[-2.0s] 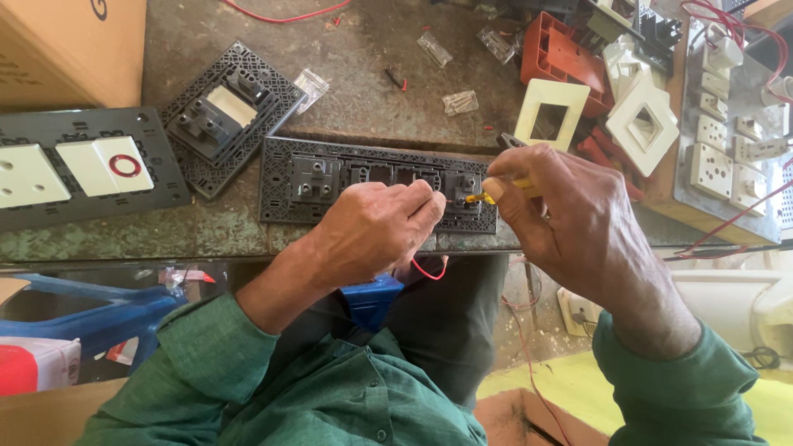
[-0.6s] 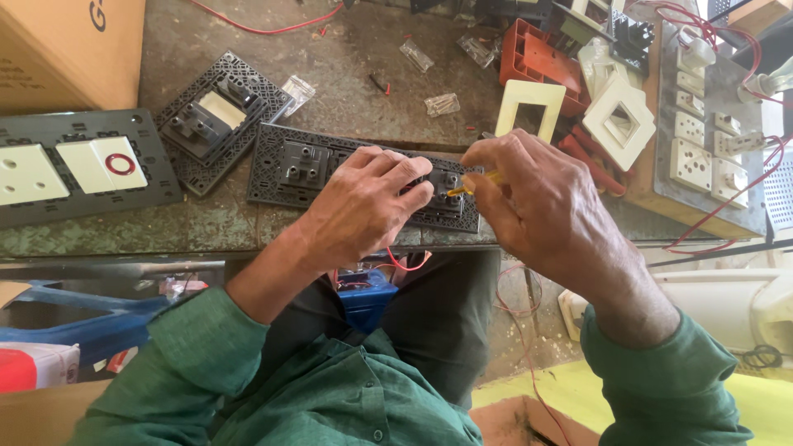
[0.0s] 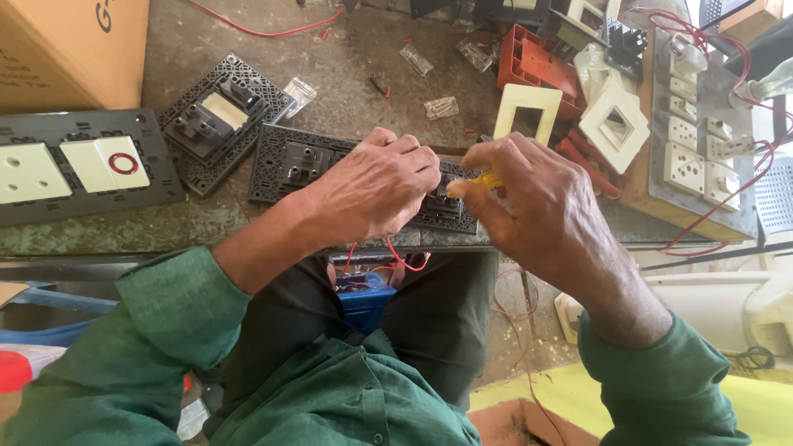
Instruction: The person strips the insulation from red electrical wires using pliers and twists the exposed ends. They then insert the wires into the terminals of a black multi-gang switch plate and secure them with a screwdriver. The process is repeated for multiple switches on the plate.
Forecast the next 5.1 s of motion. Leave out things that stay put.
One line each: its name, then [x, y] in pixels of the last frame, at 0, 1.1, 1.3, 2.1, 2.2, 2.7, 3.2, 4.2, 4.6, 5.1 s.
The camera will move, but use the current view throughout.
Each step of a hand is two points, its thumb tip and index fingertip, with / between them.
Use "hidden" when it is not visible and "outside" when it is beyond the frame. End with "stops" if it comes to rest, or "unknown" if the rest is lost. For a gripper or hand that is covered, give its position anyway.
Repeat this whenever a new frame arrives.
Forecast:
left hand: [414, 205]/[427, 181] [420, 202]/[427, 175] [420, 203]/[429, 175] [423, 203]/[423, 185] [424, 201]/[421, 186] [422, 199]/[424, 179] [421, 201]/[423, 179] [424, 205]/[431, 171] [425, 199]/[435, 174] [427, 200]/[439, 168]
right hand: [461, 189]/[473, 165] [458, 191]/[459, 139] [459, 191]/[462, 132] [461, 186]/[468, 130] [465, 186]/[467, 134] [464, 193]/[468, 118] [457, 190]/[468, 132] [467, 190]/[465, 138] [457, 186]/[465, 132] [453, 185]/[474, 127]

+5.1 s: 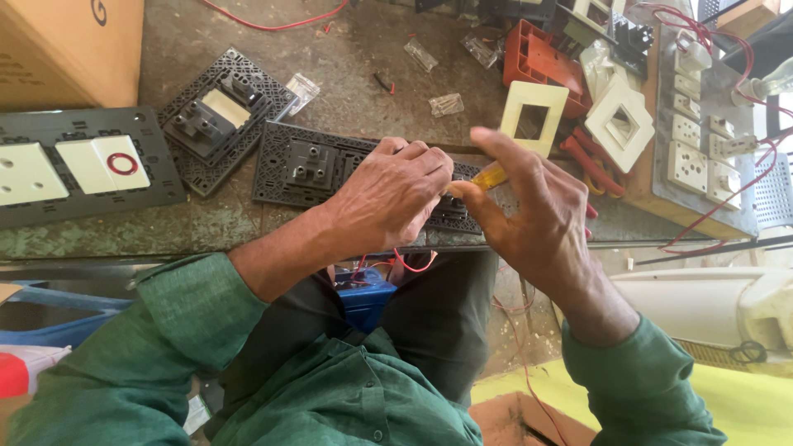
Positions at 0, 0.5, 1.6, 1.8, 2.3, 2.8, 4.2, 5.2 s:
long black multi-gang switch plate: [368, 177] [365, 178] [369, 180] [368, 178] [371, 179] [371, 180] [390, 180] [390, 180]
yellow screwdriver: [487, 178] [482, 180] [492, 182] [489, 179] [486, 183] [493, 186] [519, 196] [522, 203]
looped red wire: [411, 268] [411, 268] [414, 270] [412, 269] [413, 270] [413, 269] [410, 241] [404, 217]
left hand: [431, 202]/[443, 170] [431, 203]/[441, 177] [434, 205]/[442, 181] [434, 202]/[442, 181] [437, 203]/[445, 179] [435, 201]/[446, 174] [402, 269]/[399, 254] [356, 247]/[356, 230]
right hand: [459, 188]/[482, 131] [463, 196]/[479, 134] [466, 193]/[486, 136] [466, 194]/[485, 133] [472, 195]/[484, 143] [468, 190]/[499, 157] [518, 212]/[526, 207] [513, 217]/[524, 209]

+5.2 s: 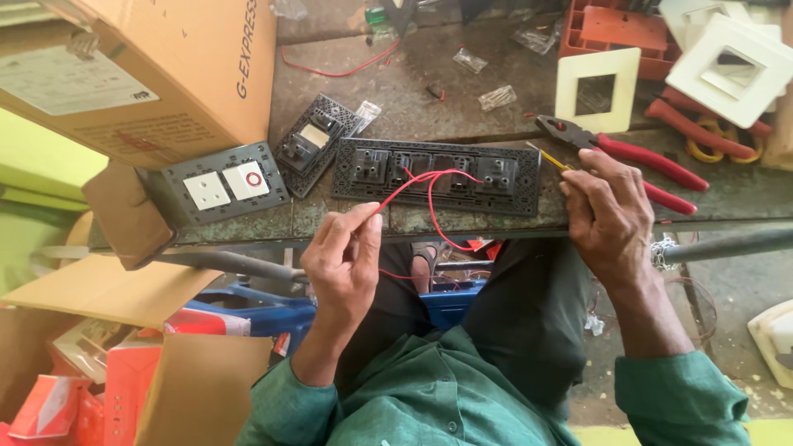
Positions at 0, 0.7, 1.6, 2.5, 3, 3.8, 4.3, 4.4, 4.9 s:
yellow screwdriver: [558, 165] [560, 157] [572, 150] stops
red-handled pliers: [615, 156] [615, 156] [615, 156] [593, 127] [689, 244] [506, 256] [483, 233] [482, 233] [490, 244]
looped red wire: [415, 192] [420, 183] [425, 179] [428, 174] [430, 173] [439, 188] [434, 180] stops
left hand: [376, 219]/[372, 205] [366, 198]/[363, 187] [385, 198]/[384, 180] [412, 193]/[417, 173] [414, 193]/[416, 172] [438, 189]/[444, 174] [449, 202]/[453, 185] [447, 204]/[452, 188] [443, 200]/[440, 189]
right hand: [568, 184]/[572, 171] [569, 178]/[578, 166] [620, 168]/[644, 145] [609, 165]/[620, 114] [666, 274]/[635, 243] [507, 289]/[488, 272] [480, 264]/[483, 222] [478, 264]/[482, 220] [476, 266]/[484, 245]

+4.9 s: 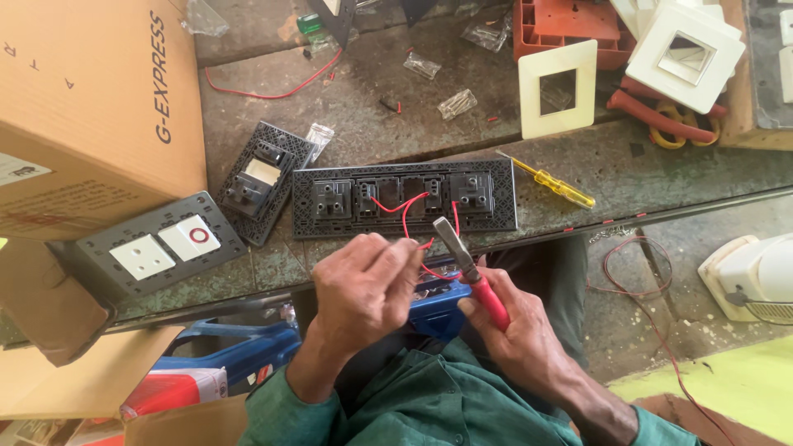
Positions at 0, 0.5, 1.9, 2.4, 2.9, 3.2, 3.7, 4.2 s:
red-handled pliers: [473, 275] [497, 299] [550, 221] [540, 214] [550, 221] [551, 214] [547, 208] [644, 155]
looped red wire: [408, 233] [423, 261] [424, 207] [426, 203] [430, 200] [426, 195] hidden hidden
short red wire piece: [456, 219] [456, 219] [500, 194] [492, 192] [508, 203] [498, 196] [472, 179] [469, 182]
left hand: [419, 251]/[414, 242] [455, 240]/[466, 220] [517, 191]/[511, 191] [510, 197]/[507, 189] [516, 202]/[506, 193] [511, 193]/[506, 187] [494, 179]/[491, 189] [496, 180]/[498, 175]
right hand: [463, 304]/[467, 276] [514, 342]/[480, 323] [539, 258]/[558, 218] [537, 248]/[564, 210] [546, 254]/[563, 231] [554, 243]/[572, 219] [555, 243]/[545, 240] [634, 200]/[656, 163]

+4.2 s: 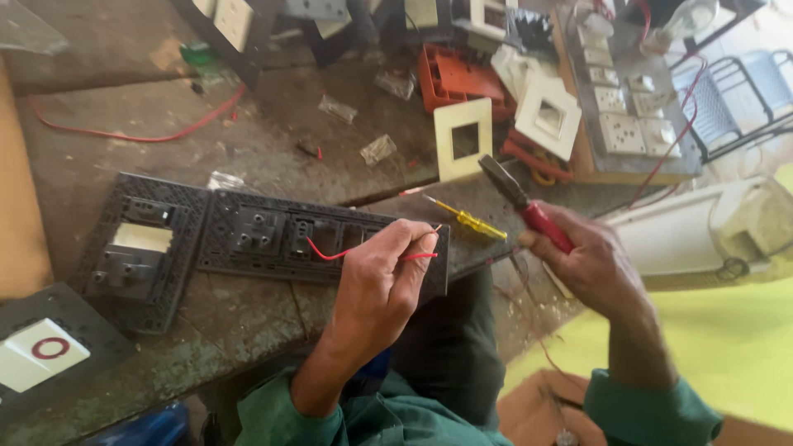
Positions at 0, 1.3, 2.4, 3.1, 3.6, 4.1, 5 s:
yellow screwdriver: [468, 219] [499, 226] [483, 334] [518, 322] [496, 313] [493, 330] [501, 327]
red-handled pliers: [528, 208] [511, 210] stops
short red wire piece: [420, 256] [419, 276] [440, 297] [449, 305] [453, 310] [452, 305] [448, 302]
left hand: [430, 244]/[429, 238] [440, 261]/[442, 251] [454, 275]/[457, 263] [452, 280]/[457, 265] [445, 283]/[458, 261] [449, 280]/[457, 259] [444, 276]/[454, 258]
right hand: [521, 243]/[527, 210] [510, 254]/[503, 231] [466, 273]/[470, 263] [481, 270]/[498, 275] [471, 266]/[476, 266] [471, 270]/[486, 265] [479, 266]/[489, 260]

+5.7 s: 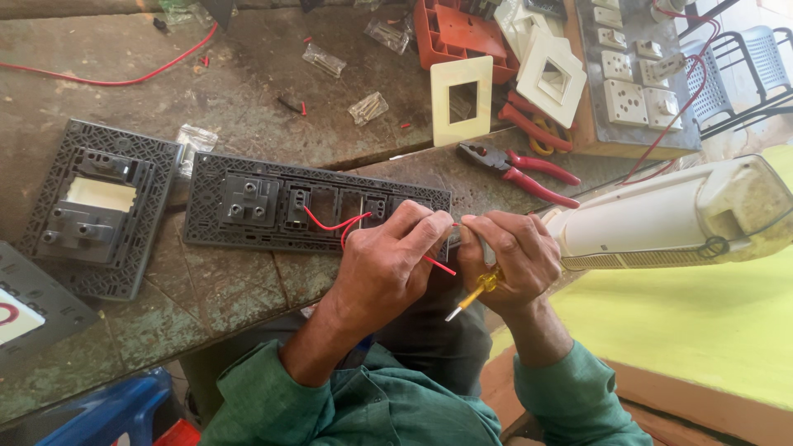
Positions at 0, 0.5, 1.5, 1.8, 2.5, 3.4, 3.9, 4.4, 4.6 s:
yellow screwdriver: [478, 291] [508, 236] [481, 267] [490, 264] [483, 272] [493, 190] [467, 165] [424, 172] hidden
looped red wire: [346, 230] [343, 232] [344, 229] [343, 229] [345, 232] [375, 297] stops
short red wire piece: [441, 266] [443, 270] [438, 262] [437, 262] [439, 265] [429, 232] [429, 232] [429, 232] hidden
left hand: [442, 235]/[448, 216] [436, 238]/[447, 215] [439, 231]/[446, 214] [440, 230]/[445, 214] [439, 234]/[446, 217] [375, 266]/[346, 195] [380, 262]/[351, 217] stops
right hand: [467, 222]/[473, 217] [463, 221]/[458, 221] [460, 215]/[461, 210] [459, 216]/[465, 208] [458, 218]/[464, 216] [508, 202]/[496, 183] [449, 174]/[479, 116] [408, 195]/[419, 137] [408, 209]/[386, 172]

